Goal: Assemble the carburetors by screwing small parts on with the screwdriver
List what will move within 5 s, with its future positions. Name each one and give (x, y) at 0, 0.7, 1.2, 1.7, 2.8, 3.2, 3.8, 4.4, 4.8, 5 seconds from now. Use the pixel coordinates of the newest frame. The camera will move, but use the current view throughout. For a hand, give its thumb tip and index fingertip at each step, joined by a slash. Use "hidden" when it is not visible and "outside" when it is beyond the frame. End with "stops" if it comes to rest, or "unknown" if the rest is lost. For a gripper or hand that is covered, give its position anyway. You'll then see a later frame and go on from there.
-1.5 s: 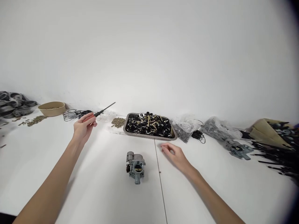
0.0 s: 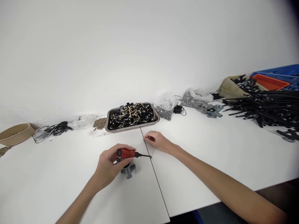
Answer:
grey metal carburetor: (128, 168) (128, 168) (131, 166) (134, 168) stops
red-handled screwdriver: (133, 154) (98, 135) (109, 142) (114, 145) stops
round brass plate: hidden hidden hidden hidden hidden hidden (139, 107) (136, 166) (137, 170) (137, 169)
left hand: (131, 157)/(131, 150) (92, 133)/(92, 130) (105, 142)/(105, 138) (111, 148)/(111, 143) stops
right hand: (144, 138)/(144, 141) (138, 156)/(134, 139) (136, 190)/(125, 155) (135, 112)/(133, 109) (144, 108)/(142, 109) (137, 110)/(138, 109) (138, 106)/(138, 106) (134, 161)/(132, 168) (135, 168)/(133, 173) (134, 170)/(129, 167)

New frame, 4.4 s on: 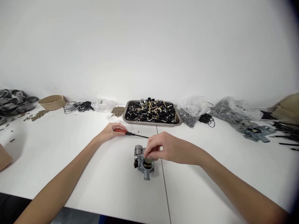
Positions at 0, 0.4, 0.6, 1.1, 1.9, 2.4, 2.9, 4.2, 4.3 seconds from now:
red-handled screwdriver: (128, 133) (129, 133) (129, 133) (129, 133) (125, 125) (122, 123) (123, 122) stops
tiny screw: (139, 131) (139, 131) (139, 131) (139, 131) (147, 133) (140, 131) (144, 132) (145, 134) (145, 135)
left hand: (126, 134)/(126, 130) (126, 134)/(126, 130) (126, 134)/(126, 130) (126, 134)/(126, 130) (120, 122)/(119, 119) (117, 118)/(116, 117) (117, 118)/(117, 116) (119, 119)/(119, 118) (119, 120)/(119, 118)
right hand: (149, 156)/(146, 161) (148, 163)/(146, 167) (147, 164)/(142, 159) (147, 161)/(155, 166) (147, 134)/(148, 137) (150, 130)/(151, 135) (145, 138)/(145, 133) (147, 138)/(145, 139) (147, 138)/(145, 139)

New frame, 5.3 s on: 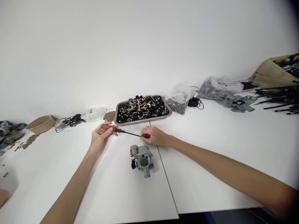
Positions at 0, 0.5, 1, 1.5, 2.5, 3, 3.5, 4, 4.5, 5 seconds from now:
red-handled screwdriver: (119, 130) (119, 131) (111, 116) (105, 116) (127, 135) (136, 139) (135, 138) (136, 139) (137, 142) (138, 145)
tiny screw: (140, 136) (140, 136) (138, 130) (138, 136) hidden hidden hidden hidden hidden hidden
left hand: (113, 128)/(112, 124) (113, 130)/(112, 125) (104, 112)/(105, 111) (113, 108)/(98, 95) (142, 133)/(136, 120) (152, 141)/(145, 126) (149, 139)/(146, 125) (150, 139)/(147, 128) (149, 148)/(154, 133) (136, 140)/(153, 128)
right hand: (142, 137)/(143, 140) (142, 137)/(143, 140) (138, 134)/(140, 135) (137, 141)/(139, 140) (146, 177)/(131, 167) stops

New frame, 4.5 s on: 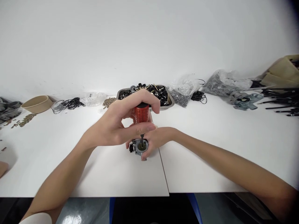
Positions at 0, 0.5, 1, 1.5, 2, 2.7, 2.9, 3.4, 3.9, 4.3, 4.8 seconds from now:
red-handled screwdriver: (142, 121) (144, 122) (143, 124) (145, 126) (143, 126) (138, 125) (140, 123) (142, 123) (144, 129) (141, 123) (141, 123)
left hand: (154, 128)/(161, 113) (142, 118)/(163, 105) (141, 123)/(159, 116) (145, 130)/(167, 117) (145, 122)/(162, 107) (142, 133)/(156, 123) (152, 128)/(155, 111) (148, 129)/(155, 115) (141, 144)/(160, 122) (143, 119)/(156, 110) (140, 118)/(153, 107)

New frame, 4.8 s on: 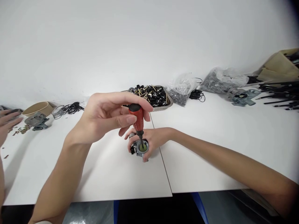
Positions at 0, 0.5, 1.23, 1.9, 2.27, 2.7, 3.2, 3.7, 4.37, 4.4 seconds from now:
left hand: (138, 119)/(150, 108) (147, 127)/(157, 99) (139, 119)/(157, 99) (141, 123)/(158, 107) (148, 132)/(162, 107) (146, 132)/(152, 116) (143, 136)/(153, 119) (141, 130)/(151, 117) (142, 124)/(152, 109) (140, 120)/(154, 105)

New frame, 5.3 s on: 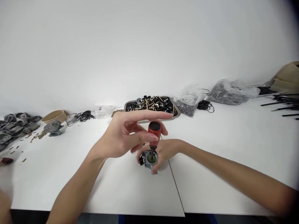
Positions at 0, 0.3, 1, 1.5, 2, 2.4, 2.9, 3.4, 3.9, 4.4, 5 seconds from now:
red-handled screwdriver: (154, 137) (151, 137) (149, 136) (151, 137) (152, 138) (150, 140) (155, 139) (155, 139) (150, 138) (152, 137) (133, 128)
left hand: (159, 136)/(170, 119) (163, 144)/(164, 131) (162, 142)/(166, 130) (149, 129)/(166, 125) (160, 142)/(171, 127) (161, 150)/(168, 138) (157, 138)/(172, 131) (152, 136)/(172, 129) (149, 132)/(166, 124) (165, 149)/(162, 129) (128, 113)/(130, 108)

